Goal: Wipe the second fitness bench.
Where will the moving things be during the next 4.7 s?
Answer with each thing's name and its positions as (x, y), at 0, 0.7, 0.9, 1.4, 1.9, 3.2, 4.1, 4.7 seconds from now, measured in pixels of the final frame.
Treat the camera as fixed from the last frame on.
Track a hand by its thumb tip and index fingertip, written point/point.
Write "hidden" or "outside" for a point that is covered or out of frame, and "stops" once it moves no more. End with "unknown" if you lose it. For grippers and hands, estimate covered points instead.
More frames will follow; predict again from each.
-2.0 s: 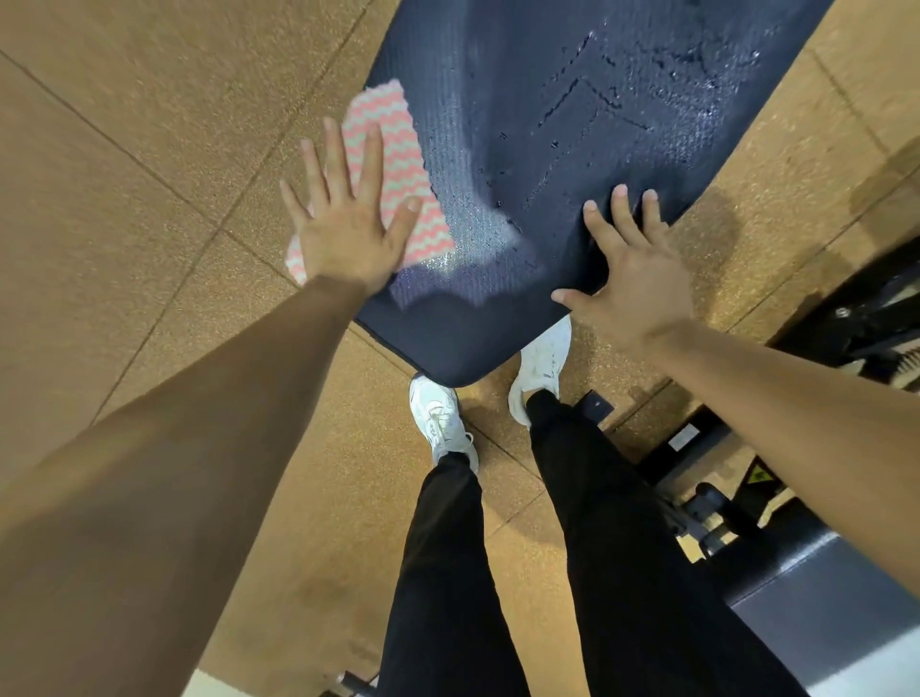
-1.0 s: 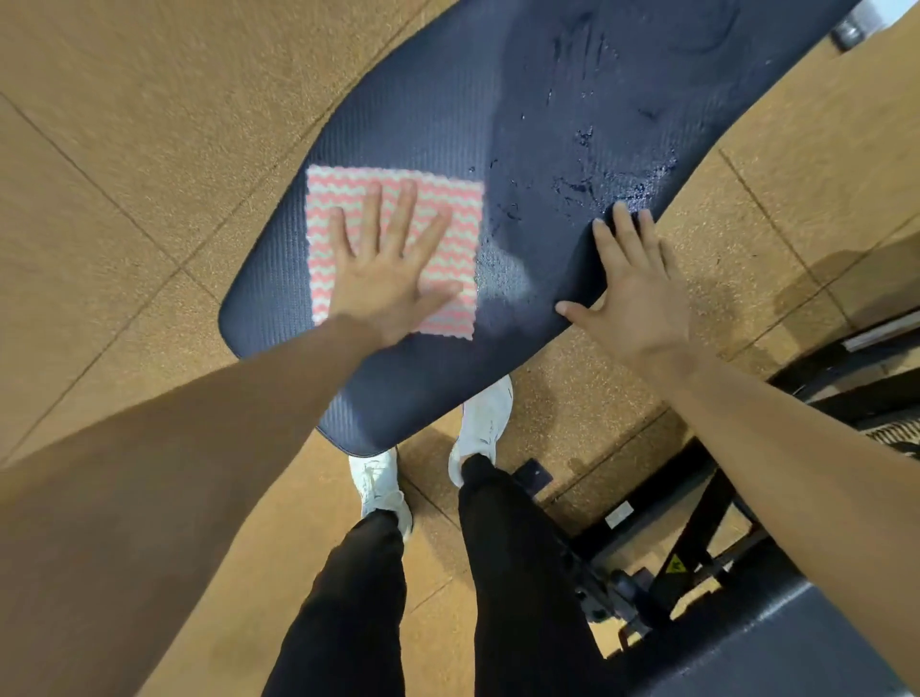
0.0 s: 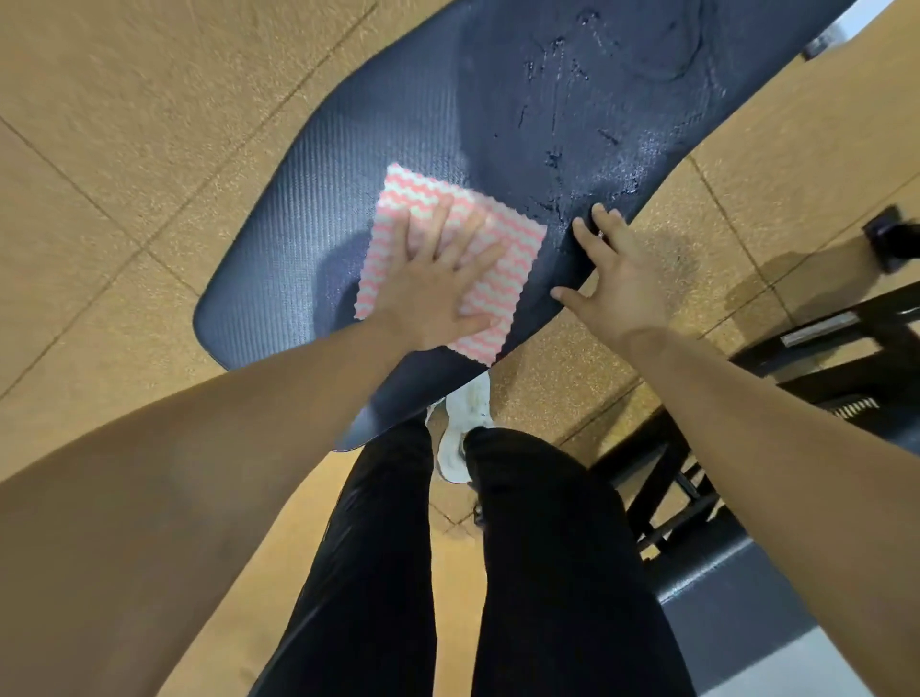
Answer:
pink and white striped cloth: (450, 263) (488, 200) (527, 247) (540, 29) (609, 154) (705, 49) outside outside
left hand: (495, 315)/(499, 237) (554, 228)/(522, 151) (592, 279)/(560, 204) (614, 44)/outside (670, 202)/(660, 120) (750, 95)/(755, 12) outside outside
right hand: (556, 288)/(586, 220) (577, 279)/(592, 232) (625, 220)/(643, 178) (663, 143)/(708, 62) (699, 134)/(713, 61) (829, 31)/outside outside outside

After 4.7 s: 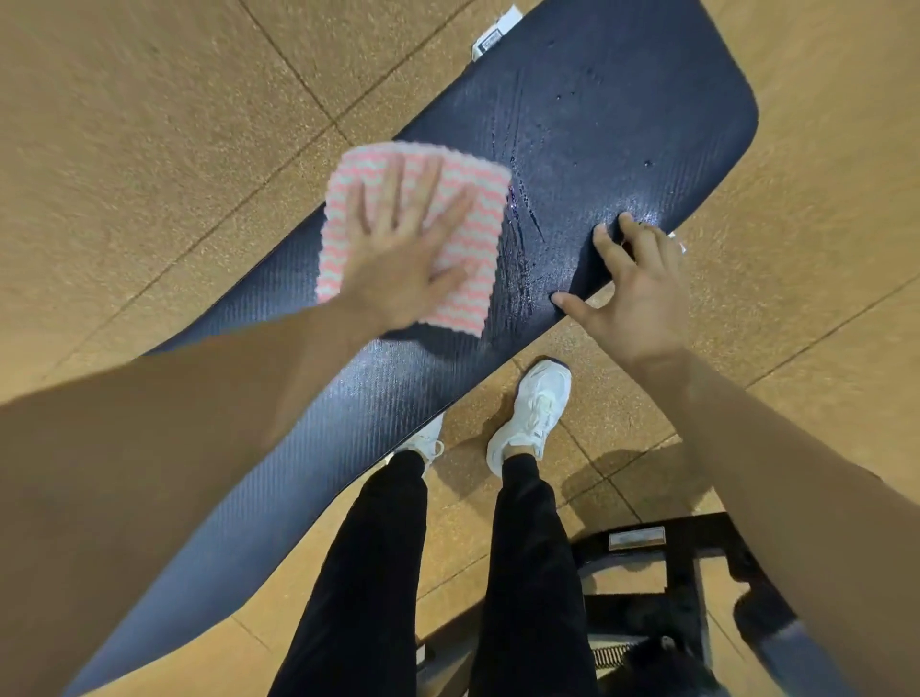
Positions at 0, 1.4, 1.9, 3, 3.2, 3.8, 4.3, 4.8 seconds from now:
pink and white striped cloth: (413, 236) (536, 112) (583, 231) (680, 121) (701, 114) (672, 39) (712, 126) (649, 18)
left hand: (472, 255)/(464, 180) (589, 109)/(577, 38) (640, 271)/(646, 207) (749, 150)/(748, 95) (639, 125)/(656, 67) (589, 157)/(562, 106) (594, 151)/(565, 95) (590, 150)/(568, 94)
right hand: (557, 292)/(607, 229) (642, 221)/(691, 156) (730, 181)/(760, 135) (780, 179)/(772, 162) (695, 151)/(713, 110) outside (709, 123)/(723, 83) outside

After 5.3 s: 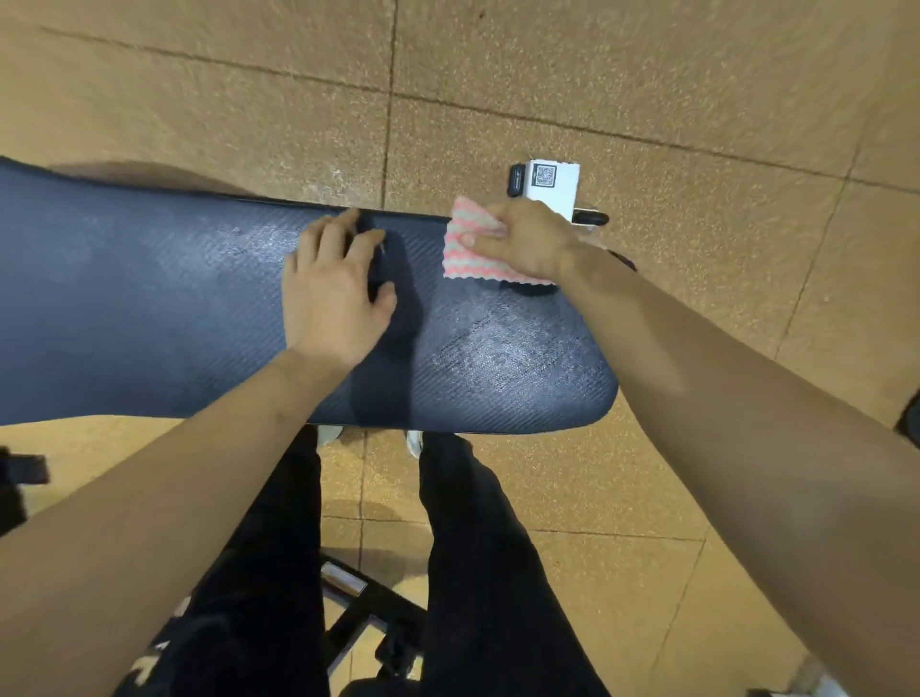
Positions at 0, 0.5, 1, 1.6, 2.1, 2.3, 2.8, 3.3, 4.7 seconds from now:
pink and white striped cloth: (486, 246) (360, 243) (240, 236) (92, 223) outside outside outside outside outside
left hand: (386, 286)/(371, 237) (298, 315)/(237, 241) (117, 331)/(61, 275) (61, 327)/outside (54, 334)/outside outside outside outside outside
right hand: (455, 239)/(471, 213) (322, 242)/(340, 200) (201, 242)/(223, 188) (47, 226)/(81, 177) outside outside outside outside outside

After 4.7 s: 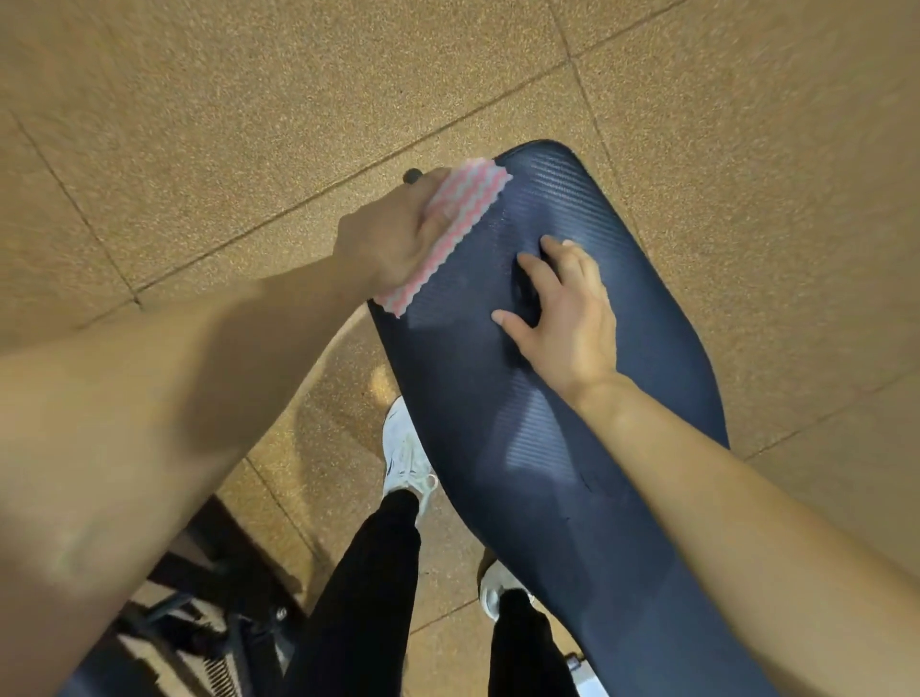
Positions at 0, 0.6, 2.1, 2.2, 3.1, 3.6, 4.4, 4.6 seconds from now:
pink and white striped cloth: (446, 230) (424, 387) (598, 499) (592, 539) (561, 487) (600, 632) (590, 664) (611, 696)
left hand: (458, 201)/(449, 169) (442, 398)/(395, 363) (620, 514)/(630, 466) (624, 556)/(648, 516) (553, 498)/(558, 469) (574, 657)/(592, 634) (606, 676)/(593, 650) outside/(611, 683)
right hand: (498, 313)/(528, 260) (535, 387)/(539, 345) (651, 666)/(674, 619) (652, 667)/(675, 620) (647, 678)/(677, 617) (652, 683)/(678, 621) outside outside

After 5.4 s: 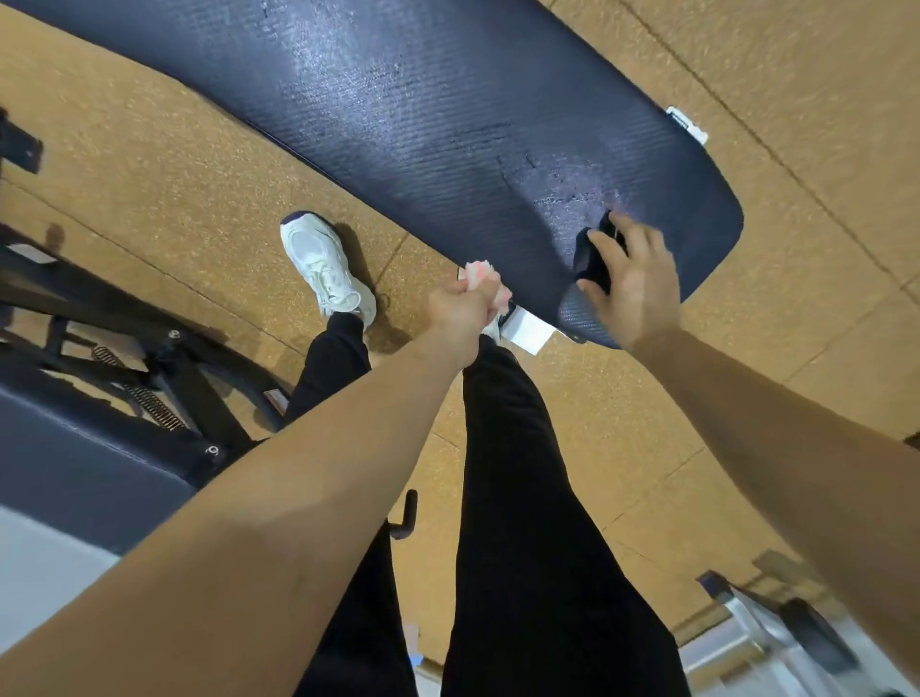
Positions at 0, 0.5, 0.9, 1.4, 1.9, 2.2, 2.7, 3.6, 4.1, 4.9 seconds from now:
pink and white striped cloth: (484, 285) (532, 320) (529, 309) (637, 332) (627, 231) (513, 237) (517, 234) (517, 248) (482, 411) outside
left hand: (500, 278)/(476, 283) (523, 295)/(530, 321) (498, 292)/(487, 301) (501, 306)/(506, 259) (470, 271)/(474, 214) (459, 273)/(470, 213) (450, 273)/(465, 218) (412, 275)/(419, 236) (441, 404)/(435, 353) outside
right hand: (588, 281)/(601, 236) (554, 342)/(563, 346) (531, 314)/(528, 312) (660, 340)/(671, 343) (613, 253)/(623, 224) (510, 296)/(511, 237) (514, 295)/(509, 240) (546, 286)/(505, 272) (484, 418)/(472, 382) outside

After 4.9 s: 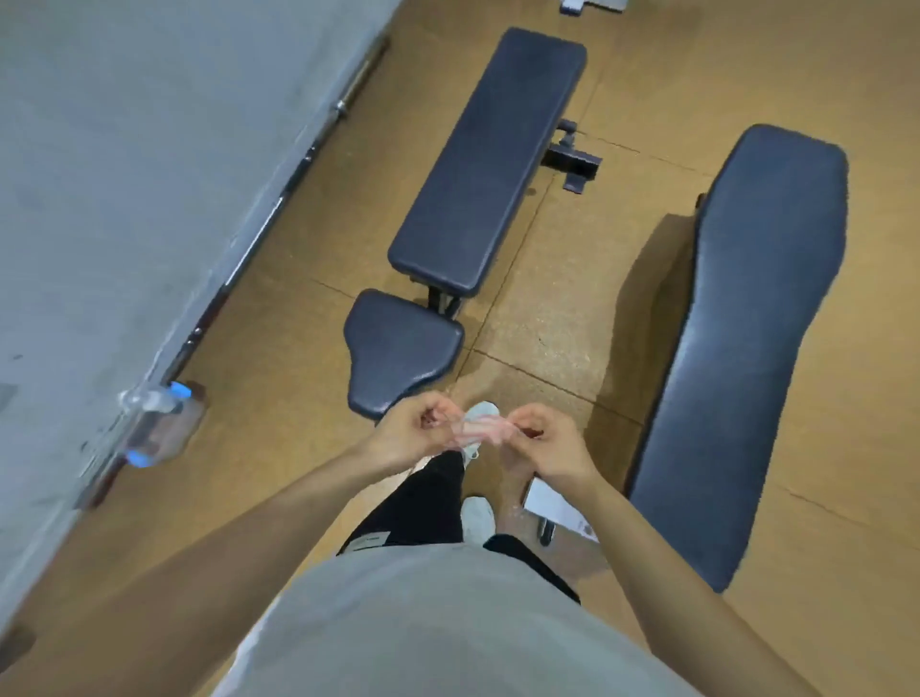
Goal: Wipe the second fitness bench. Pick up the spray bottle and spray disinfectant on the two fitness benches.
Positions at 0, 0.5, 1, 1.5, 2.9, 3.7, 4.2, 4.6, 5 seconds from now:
pink and white striped cloth: (486, 430) (257, 651) outside outside (61, 487) outside outside (5, 392) (47, 414)
white spray bottle with teal label: (152, 400) (152, 400) (152, 400) (152, 400) (124, 409) outside outside (149, 381) (188, 395)
left hand: (459, 432)/(457, 427) (274, 664)/(253, 629) outside outside (55, 486)/(58, 488) outside outside (8, 423)/(47, 378) (49, 430)/(85, 392)
right hand: (508, 438)/(507, 433) (281, 634)/(269, 620) outside (32, 576)/(27, 574) (90, 404)/(99, 401) outside outside (94, 310)/(124, 312) (143, 327)/(176, 326)

